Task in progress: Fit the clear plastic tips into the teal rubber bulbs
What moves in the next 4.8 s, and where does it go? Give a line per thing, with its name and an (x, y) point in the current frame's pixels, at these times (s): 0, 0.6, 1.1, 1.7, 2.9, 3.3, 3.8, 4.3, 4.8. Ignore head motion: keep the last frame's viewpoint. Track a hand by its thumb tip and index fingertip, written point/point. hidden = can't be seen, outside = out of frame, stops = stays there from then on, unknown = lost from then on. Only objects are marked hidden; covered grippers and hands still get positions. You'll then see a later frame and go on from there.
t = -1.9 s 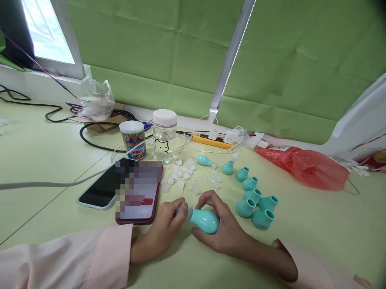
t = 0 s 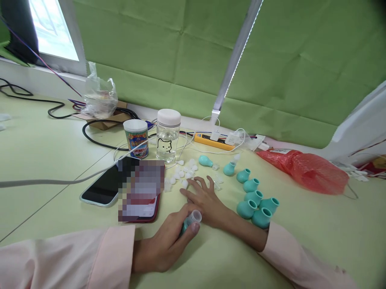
teal rubber bulb: (186, 227) (182, 213) (181, 214) (179, 214) (178, 219) (179, 220) (180, 220) (177, 220) (179, 214)
clear plastic connector tube: (194, 218) (193, 206) (194, 206) (191, 207) (191, 207) (193, 211) (192, 213) (191, 212) (191, 207)
translucent white nozzle tip: hidden (198, 181) (202, 202) (198, 202) (197, 203) (200, 207) (199, 210) (198, 208) (198, 203)
left hand: (196, 220)/(201, 224) (196, 206)/(194, 208) (198, 211)/(198, 206) (196, 209)/(197, 210) (194, 206)/(198, 211) (199, 213)/(202, 214) (201, 215)/(206, 220) (197, 213)/(201, 223) (197, 211)/(196, 205)
right hand: (190, 203)/(181, 192) (201, 190)/(199, 189) (207, 201)/(194, 198) (198, 197)/(194, 204) (196, 207)/(195, 206) (204, 214)/(196, 208) (203, 215)/(195, 209) (200, 212)/(191, 209) (199, 204)/(192, 200)

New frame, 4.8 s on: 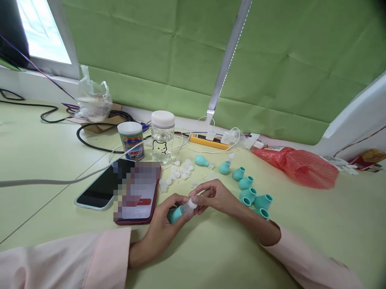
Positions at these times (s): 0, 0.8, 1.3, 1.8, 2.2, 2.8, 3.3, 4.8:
teal rubber bulb: (176, 214) (197, 212) (236, 178) (229, 179) stops
clear plastic connector tube: (187, 207) (206, 198) (239, 171) (233, 172) stops
translucent white nozzle tip: (193, 202) (212, 190) (242, 165) (237, 167) stops
clear plastic connector tube: (197, 186) (197, 186) (197, 186) (197, 186) (197, 186) (196, 188) (193, 205) (191, 205)
left hand: (193, 210)/(192, 204) (183, 207)/(184, 191) (186, 210)/(190, 206) (187, 210)/(191, 209) (188, 215)/(193, 211) (188, 216)/(194, 208) (191, 208)/(192, 203) (189, 208)/(189, 206)
right hand: (194, 203)/(188, 200) (211, 184)/(210, 190) (242, 161)/(240, 165) (240, 159)/(241, 161) (209, 181)/(199, 165) (199, 193)/(190, 187) (190, 199)/(182, 190) (198, 198)/(191, 200)

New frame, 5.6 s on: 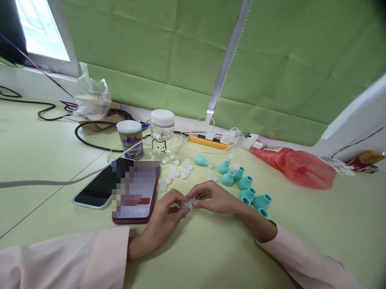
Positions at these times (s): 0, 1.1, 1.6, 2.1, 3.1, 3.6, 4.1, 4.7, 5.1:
clear plastic connector tube: (189, 204) (193, 205) (189, 202) (190, 201) (186, 195) (187, 199) (187, 204) (180, 203) (177, 202)
teal rubber bulb: (244, 201) (244, 201) (242, 204) (239, 207) (202, 203) (206, 194) (206, 200) (197, 211) (198, 215)
left hand: (188, 207)/(189, 206) (191, 209)/(190, 209) (187, 205)/(191, 196) (187, 205)/(189, 199) (181, 200)/(184, 188) (185, 203)/(189, 195) (190, 208)/(192, 202) (191, 204)/(186, 206) (187, 201)/(183, 207)
right hand: (191, 205)/(185, 202) (189, 204)/(195, 205) (197, 192)/(197, 189) (249, 203)/(235, 196) (208, 211)/(200, 201) (212, 202)/(201, 192) (209, 206)/(203, 199) (194, 214)/(193, 210) (185, 220)/(186, 219)

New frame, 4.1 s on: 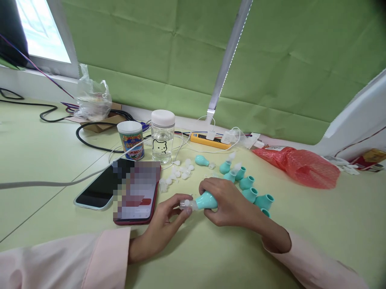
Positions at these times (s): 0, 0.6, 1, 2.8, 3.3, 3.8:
clear plastic connector tube: (188, 205) (181, 203) (178, 203) hidden hidden (179, 205)
teal rubber bulb: (207, 201) (199, 211) (199, 216) (192, 224) (195, 231) (194, 213)
left hand: (191, 208)/(193, 202) (192, 205)/(188, 206) (188, 202)/(184, 208) (183, 208)/(167, 222) (186, 211)/(173, 228) (187, 207)/(181, 207)
right hand: (210, 206)/(204, 199) (195, 215)/(194, 210) (186, 220)/(187, 220) (184, 243)/(183, 233) (183, 242)/(182, 236) (192, 202)/(186, 206)

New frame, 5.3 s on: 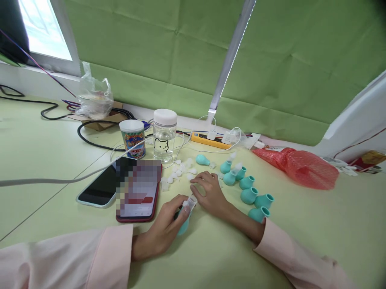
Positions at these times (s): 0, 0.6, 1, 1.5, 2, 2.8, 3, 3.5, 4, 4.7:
clear plastic connector tube: (190, 204) (190, 202) (187, 205) (187, 207) (185, 206) (185, 208) (186, 209) (185, 208) (215, 183) (208, 175)
teal rubber bulb: (182, 223) (179, 212) (178, 213) (179, 214) (178, 214) (177, 232) (177, 232) (178, 232) (209, 192) (204, 182)
translucent white nozzle tip: hidden (198, 195) (192, 200) (193, 202) (190, 202) (190, 202) (191, 203) (190, 203) (220, 176) (211, 170)
left hand: (191, 204)/(189, 217) (194, 206)/(197, 202) (194, 208)/(197, 208) (196, 209)/(200, 211) (192, 209)/(191, 215) (193, 207)/(189, 220) (194, 207)/(188, 221) (194, 209)/(189, 222) (187, 208)/(196, 201) (197, 224)/(198, 199)
right hand: (192, 187)/(189, 183) (200, 191)/(203, 191) (190, 199)/(191, 200) (192, 199)/(193, 205) (191, 199)/(190, 202) (189, 205)/(194, 205) (187, 205)/(199, 206) (185, 204)/(201, 207) (219, 168)/(222, 177) (210, 167)/(210, 170)

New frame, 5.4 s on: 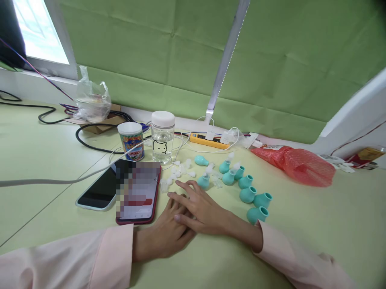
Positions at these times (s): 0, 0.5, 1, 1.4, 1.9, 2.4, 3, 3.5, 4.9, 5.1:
clear plastic connector tube: (164, 186) (164, 186) (172, 190) (165, 196) (171, 194) (172, 188) (163, 188) (176, 189) (195, 205) (195, 204)
left hand: (196, 225)/(204, 218) (195, 229)/(194, 223) (195, 225)/(199, 216) (195, 228)/(201, 215) (195, 230)/(200, 217) (194, 228)/(198, 216) (193, 229)/(197, 223) (192, 220)/(195, 217) (192, 205)/(195, 202) (190, 204)/(195, 202)
right hand: (177, 219)/(169, 196) (163, 203)/(161, 190) (174, 196)/(172, 187) (175, 200)/(164, 185) (171, 201)/(166, 191) (179, 191)/(178, 192) (165, 199)/(162, 195) (177, 194)/(169, 190) (196, 200)/(191, 200) (196, 199)/(190, 200)

